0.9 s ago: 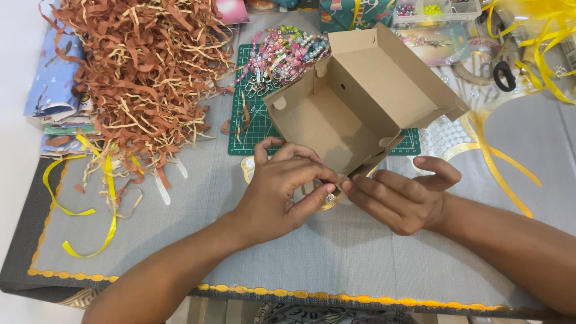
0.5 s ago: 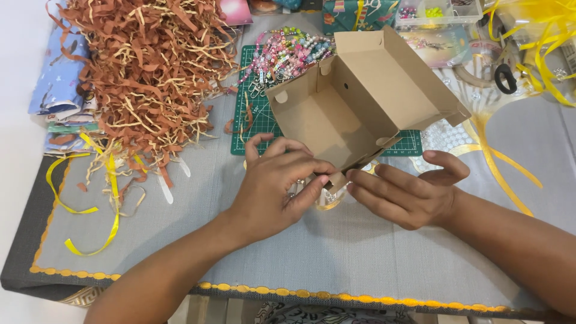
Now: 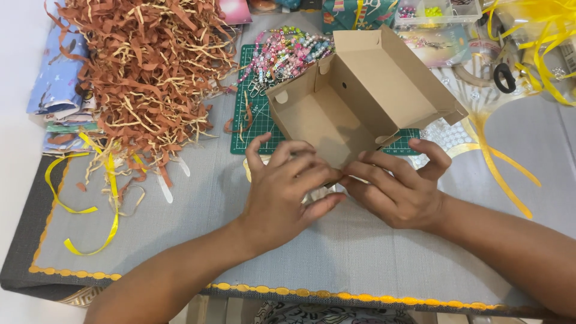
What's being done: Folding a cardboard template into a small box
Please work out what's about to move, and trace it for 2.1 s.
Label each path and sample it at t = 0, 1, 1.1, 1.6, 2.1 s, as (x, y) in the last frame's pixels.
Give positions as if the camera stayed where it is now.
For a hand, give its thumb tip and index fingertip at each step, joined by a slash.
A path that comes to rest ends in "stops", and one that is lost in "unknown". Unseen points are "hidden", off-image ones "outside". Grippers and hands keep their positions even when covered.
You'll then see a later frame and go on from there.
brown cardboard box: (358, 103) (342, 124) (344, 124) (329, 132) (337, 139)
left hand: (346, 193)/(339, 179) (256, 166)/(267, 171) (254, 168)/(265, 179) (230, 128)/(251, 132) (286, 208)/(327, 174)
right hand: (345, 177)/(356, 183) (442, 71)/(433, 86) (430, 76)/(428, 84) (409, 98)/(398, 113) (402, 123)/(404, 125)

